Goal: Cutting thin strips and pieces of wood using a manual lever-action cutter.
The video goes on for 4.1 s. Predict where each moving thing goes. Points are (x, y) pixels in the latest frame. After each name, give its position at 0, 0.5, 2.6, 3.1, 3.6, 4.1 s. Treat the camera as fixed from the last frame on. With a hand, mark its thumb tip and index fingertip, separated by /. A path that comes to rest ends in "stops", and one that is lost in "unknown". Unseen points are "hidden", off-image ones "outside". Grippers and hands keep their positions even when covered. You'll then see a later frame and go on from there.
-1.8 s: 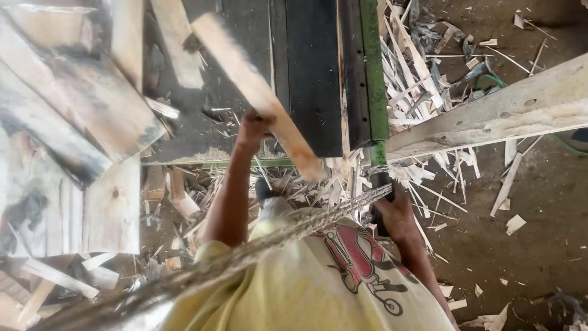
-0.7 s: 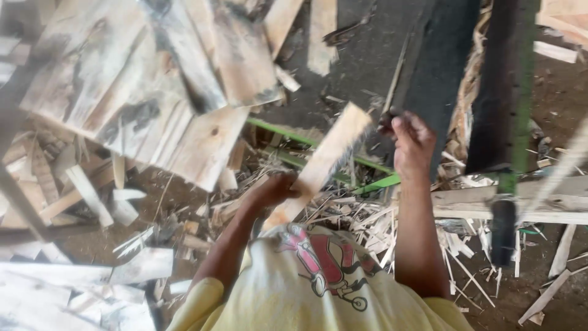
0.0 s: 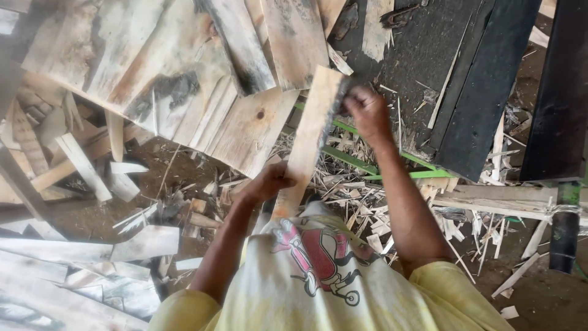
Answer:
long veneer strip with bark edge: (309, 140) (274, 100) hidden hidden hidden hidden
wide tan veneer piece: (296, 41) (296, 41) (292, 44) (321, 54) (513, 109) (396, 151)
left hand: (294, 181)/(296, 175) (287, 123)/(285, 113) (133, 200)/(153, 169) (315, 128)/(309, 97) (448, 201)/(431, 146) (360, 133)/(368, 119)
right hand: (342, 102)/(336, 99) (317, 176)/(310, 174) (286, 107)/(304, 82) (360, 133)/(364, 125) (393, 204)/(403, 198) (419, 235)/(411, 234)

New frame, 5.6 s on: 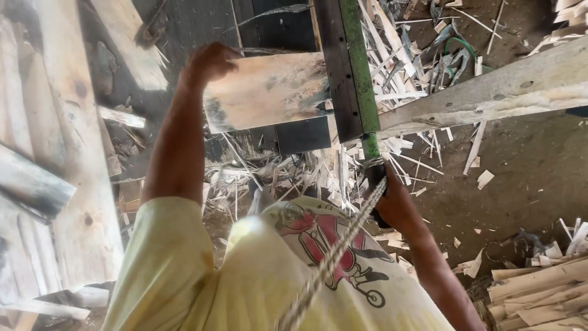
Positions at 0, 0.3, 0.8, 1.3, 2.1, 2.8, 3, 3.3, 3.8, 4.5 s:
green cutter lever with blade: (351, 74) (367, 70) (344, 62) (356, 63) (355, 64) (365, 70) (371, 70) (366, 76) stops
wide tan veneer piece: (268, 90) (273, 87) (248, 99) (206, 69) (262, 92) (306, 82) (308, 74) (308, 68) (293, 87) (292, 64)
left hand: (237, 69)/(240, 60) (238, 68)/(238, 58) (230, 79)/(230, 75) (178, 101)/(186, 101) (234, 124)/(236, 123) (287, 116)/(282, 106) (297, 106)/(286, 87) (283, 98)/(284, 85) (292, 120)/(265, 100) (287, 93)/(255, 66)
right hand: (369, 189)/(374, 166) (417, 165)/(401, 164) (362, 185)/(378, 163) (364, 191)/(380, 169) (364, 194)/(385, 166) (370, 189)/(382, 168) (373, 190)/(388, 157) (370, 192)/(386, 159) (377, 195)/(386, 159) (377, 186)/(383, 156)

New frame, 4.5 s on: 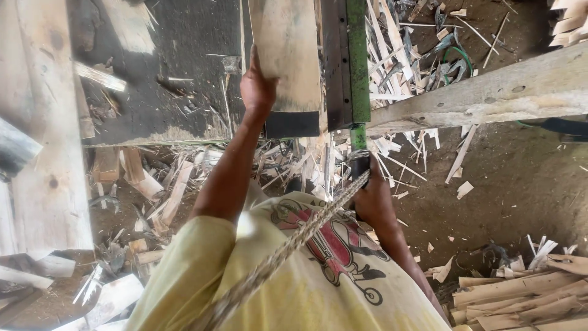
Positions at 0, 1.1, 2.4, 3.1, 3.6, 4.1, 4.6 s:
green cutter lever with blade: (349, 64) (330, 69) (362, 75) stops
wide tan veneer piece: (287, 51) (273, 47) (254, 67) (255, 63) (254, 64) (254, 55) (244, 70)
left hand: (278, 80)/(249, 47) (266, 83)/(242, 49) (278, 101)/(266, 83) (289, 100)/(268, 79) (288, 101)/(267, 80) (288, 98)/(269, 77) (282, 100)/(265, 85)
right hand: (353, 181)/(362, 152) (339, 183)/(347, 168) (321, 126)/(310, 135) (339, 108)/(332, 107) (354, 92)/(348, 91) (348, 101)/(344, 100) (355, 137)/(355, 133)

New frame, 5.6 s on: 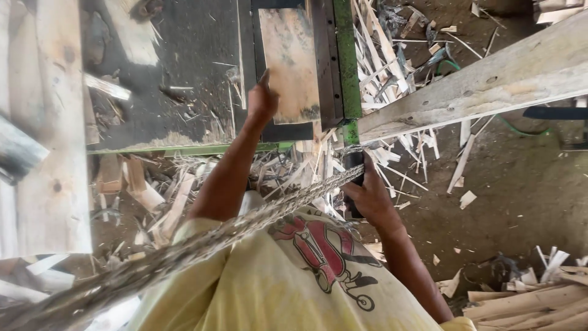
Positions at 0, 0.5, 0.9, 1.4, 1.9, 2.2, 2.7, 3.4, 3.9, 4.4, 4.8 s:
green cutter lever with blade: (337, 64) (315, 74) (312, 76) (319, 73) (325, 82) (328, 64) (319, 30) stops
wide tan veneer piece: (290, 66) (289, 64) (287, 67) (294, 57) (234, 68) (196, 53) (198, 75) stops
jagged tan veneer offcut: hidden hidden hidden hidden hidden hidden hidden hidden (354, 63) (318, 0) (257, 52)
left hand: (272, 94)/(266, 68) (275, 83)/(274, 58) (271, 78)/(273, 55) (281, 73)/(282, 53) (234, 99)/(220, 77) (225, 91)/(201, 76) (262, 89)/(248, 73) (259, 87)/(248, 70) (260, 101)/(250, 82) (301, 78)/(295, 64) (261, 92)/(261, 88)
right hand: (343, 183)/(350, 156) (333, 181)/(344, 151) (329, 179)/(340, 149) (331, 179)/(339, 156) (327, 173)/(340, 152) (346, 164)/(338, 141) (316, 122)/(310, 119) (305, 100)/(285, 103) (353, 113)/(367, 110) (338, 65)/(342, 49) (348, 120)/(359, 103)

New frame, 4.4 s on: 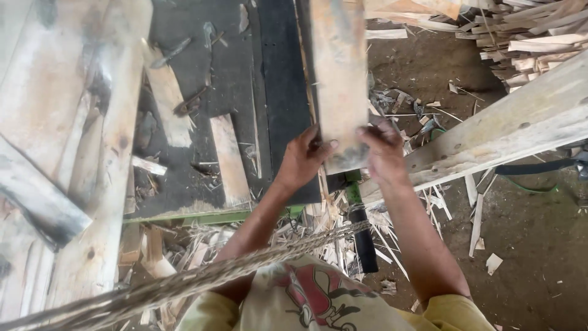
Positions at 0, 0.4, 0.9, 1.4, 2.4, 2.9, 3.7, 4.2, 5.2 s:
green cutter lever with blade: (352, 179) (352, 179) (344, 116) (335, 127) (331, 129) (334, 129) (336, 120) (341, 133) (341, 133)
wide tan veneer piece: (230, 160) (230, 160) (230, 160) (230, 160) (230, 160) (230, 160) (231, 157) (232, 154) (178, 231)
jagged tan veneer offcut: (340, 83) (283, 122) (306, 118) (308, 119) (298, 117) (237, 135) (234, 144) (222, 143) (183, 238)
left hand: (330, 142)/(323, 130) (287, 154)/(286, 151) (303, 145)/(289, 122) (301, 139)/(293, 117) (301, 144)/(285, 120) (245, 165)/(229, 153) (254, 179)/(228, 173) (232, 184)/(239, 184) (195, 265)/(191, 252)
right hand: (360, 129)/(362, 116) (373, 174)/(379, 158) (366, 220)/(378, 178) (357, 227)/(364, 186) (352, 219)/(362, 190) (351, 219)/(358, 191) (361, 220)/(371, 205) (323, 228)/(321, 215) (234, 256)/(226, 246)

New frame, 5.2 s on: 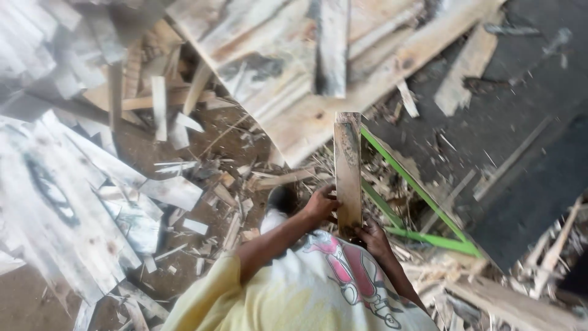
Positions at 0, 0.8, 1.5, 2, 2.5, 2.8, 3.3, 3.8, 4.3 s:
green cutter lever with blade: (578, 287) (578, 287) (578, 287) (578, 287) (578, 287) outside outside (508, 256) (545, 270)
gray-stained pointed veneer piece: (333, 41) (333, 41) (323, 38) (405, 132) (473, 238) (502, 226) (507, 222) (483, 223) (451, 202)
left hand: (341, 203)/(342, 191) (267, 104)/(259, 87) (302, 88)/(298, 74) (379, 160)/(385, 154) (428, 256)/(433, 246) (442, 252)/(448, 239) (461, 238)/(469, 222) (453, 229)/(464, 217) (406, 201)/(418, 190)
right hand: (355, 227)/(355, 213) (304, 134)/(311, 130) (327, 105)/(336, 105) (381, 205)/(400, 203) (426, 286)/(437, 282) outside outside (424, 314)/(444, 310) outside/(487, 329)

